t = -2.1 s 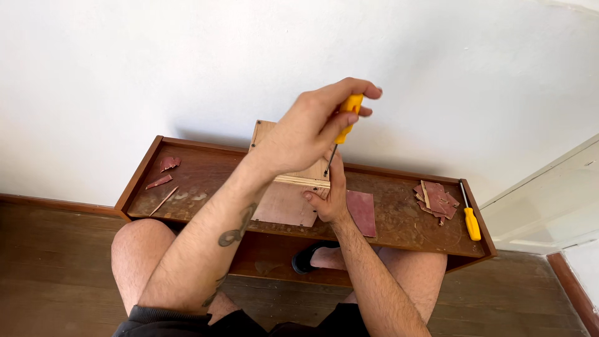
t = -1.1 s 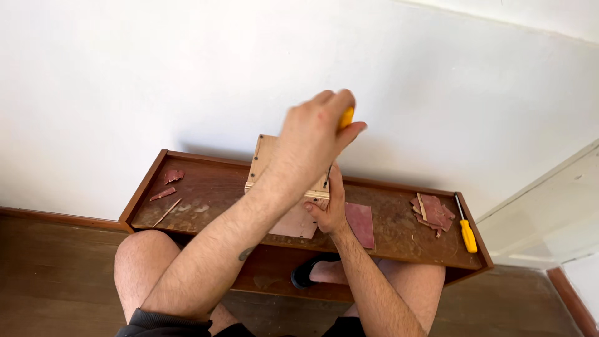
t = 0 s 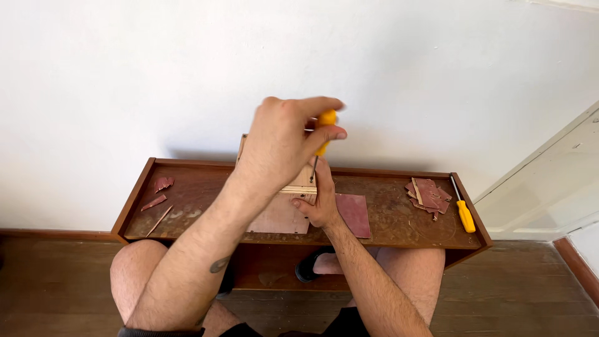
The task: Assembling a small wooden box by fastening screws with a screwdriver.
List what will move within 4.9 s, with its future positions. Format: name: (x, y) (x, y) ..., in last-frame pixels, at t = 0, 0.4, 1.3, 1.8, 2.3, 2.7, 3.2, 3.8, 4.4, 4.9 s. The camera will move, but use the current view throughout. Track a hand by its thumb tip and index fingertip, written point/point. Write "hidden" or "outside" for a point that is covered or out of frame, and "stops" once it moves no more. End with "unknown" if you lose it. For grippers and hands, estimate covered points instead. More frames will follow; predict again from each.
yellow-handled screwdriver: (323, 143) (312, 165) (323, 100) (318, 108) (314, 116) (324, 123) (314, 141) (313, 116) (296, 109) (290, 113)
left hand: (346, 134)/(352, 115) (315, 111)/(337, 92) (336, 102)/(333, 96) (333, 115)/(330, 100) (332, 122)/(333, 94) (335, 131)/(346, 108) (310, 121)/(330, 108) (312, 119)/(329, 100) (302, 94)/(294, 67) (296, 101)/(286, 72)
right hand: (292, 196)/(301, 165) (288, 203)/(301, 155) (293, 197)/(302, 152) (292, 196)/(299, 163) (287, 201)/(302, 151) (290, 203)/(304, 155) (289, 204)/(301, 154) (290, 201)/(303, 154) (292, 197)/(307, 146) (297, 209)/(306, 134)

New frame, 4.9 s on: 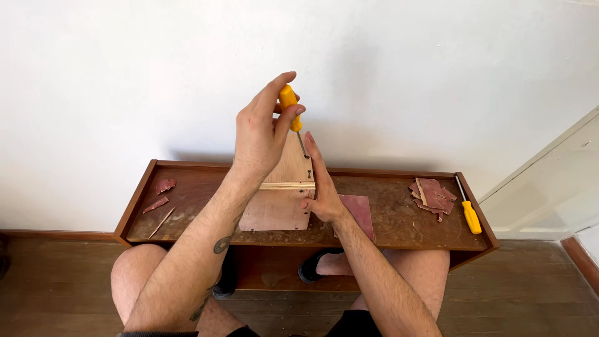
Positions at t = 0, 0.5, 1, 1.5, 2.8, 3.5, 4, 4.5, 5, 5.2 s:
yellow-handled screwdriver: (293, 117) (298, 118) (300, 120) (304, 122) (312, 119) (311, 136) (320, 142) (304, 136) (308, 136) (303, 158)
left hand: (299, 105)/(289, 76) (304, 106)/(295, 75) (306, 109)/(299, 77) (311, 110)/(304, 78) (323, 120)/(333, 102) (322, 128)/(296, 65) (278, 165)/(260, 148) (280, 171)/(263, 149) stops
right hand: (301, 214)/(309, 138) (298, 206)/(303, 144) (295, 204)/(302, 145) (296, 203)/(302, 145) (287, 222)/(299, 161) (313, 102)/(319, 78) (319, 105)/(341, 116) (295, 114)/(299, 119) (320, 71)/(291, 116) (304, 75)/(298, 114)

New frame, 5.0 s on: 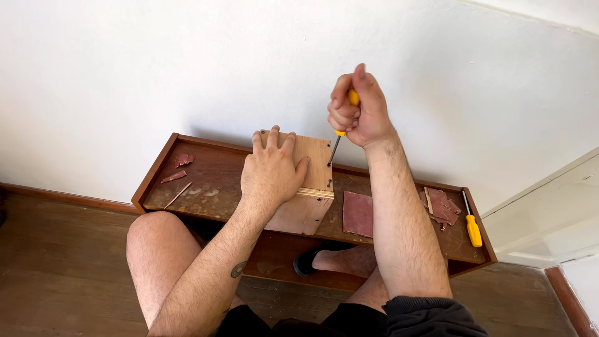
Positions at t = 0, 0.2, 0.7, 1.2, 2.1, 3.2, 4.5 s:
yellow-handled screwdriver: (343, 127) (335, 147) (369, 111) (354, 107) (348, 98) (343, 110) (348, 100)
right hand: (366, 66)/(330, 105) (351, 68)/(337, 105) (403, 57)/(383, 79) (380, 52)/(367, 77) (351, 65)/(350, 72) (355, 67)/(354, 82) (368, 62)/(357, 69)

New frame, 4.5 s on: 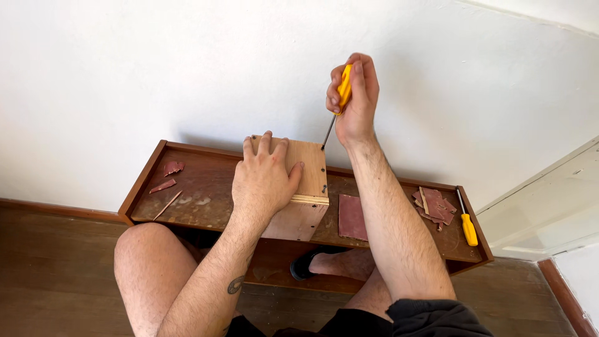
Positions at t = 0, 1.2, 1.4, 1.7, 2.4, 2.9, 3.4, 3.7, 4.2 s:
yellow-handled screwdriver: (340, 103) (349, 109) (342, 106) (334, 115) (340, 108) (326, 128) (337, 106) (340, 112) (323, 132)
left hand: (300, 164)/(284, 140) (301, 164)/(283, 141) (303, 158)/(284, 133) (342, 82)/(354, 46) (355, 83)/(372, 95) (349, 67)/(351, 73) (358, 91)/(346, 77) (350, 82)/(369, 91) (336, 67)/(333, 75)
right hand: (359, 64)/(348, 71) (362, 69)/(352, 83) (359, 76)/(341, 85) (353, 79)/(326, 84) (267, 207)/(267, 186) (254, 209)/(262, 192) (257, 209)/(262, 199) (256, 210)/(261, 187) (254, 210)/(261, 198)

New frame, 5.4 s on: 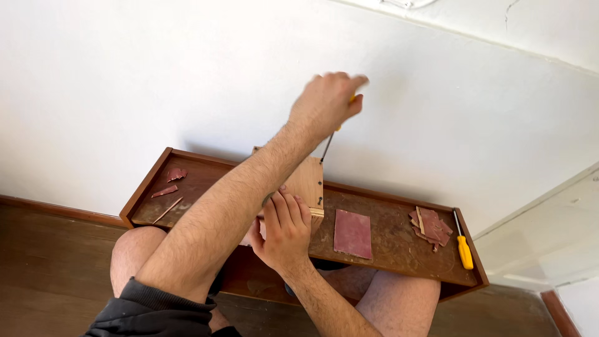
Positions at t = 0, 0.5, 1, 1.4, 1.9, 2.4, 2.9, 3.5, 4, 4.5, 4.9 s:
yellow-handled screwdriver: (338, 127) (344, 125) (344, 122) (338, 122) (327, 151) (343, 120) (349, 123) (350, 122) (347, 121) (350, 123) (327, 150)
left hand: (357, 102)/(357, 88) (363, 101)/(376, 99) (357, 99)/(382, 98) (359, 99)/(361, 90) (364, 95)/(382, 86) (354, 107)/(372, 71) (371, 110)/(378, 95) (369, 111)/(378, 95) (368, 102)/(377, 88) (364, 100)/(382, 89) (354, 104)/(368, 105)

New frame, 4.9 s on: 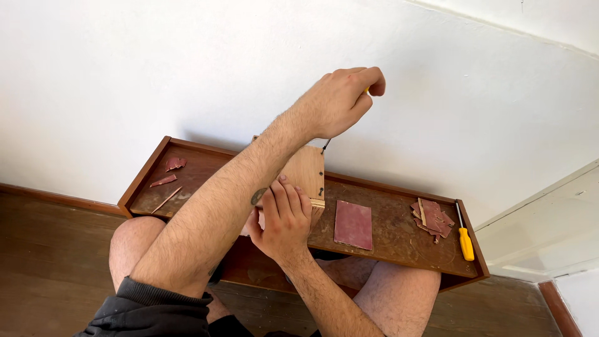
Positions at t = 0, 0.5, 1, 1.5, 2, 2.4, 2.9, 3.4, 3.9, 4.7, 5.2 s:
yellow-handled screwdriver: (329, 140) (351, 110) (353, 111) (351, 104) (346, 106) (348, 103) (255, 91) (247, 92) (247, 91) (250, 91) (257, 90)
left hand: (358, 93)/(372, 93) (367, 87)/(369, 84) (361, 97)/(379, 93) (381, 107)/(356, 85) (373, 105)/(383, 58) (369, 96)/(368, 68) (263, 70)/(263, 42) (255, 72)/(252, 45) (256, 72)/(252, 44) (260, 72)/(255, 42) (261, 72)/(266, 65)
right hand: (257, 207)/(264, 196) (258, 209)/(262, 190) (256, 207)/(264, 195) (254, 207)/(263, 197) (253, 208)/(264, 194) (256, 208)/(264, 196) (255, 206)/(260, 179) stops

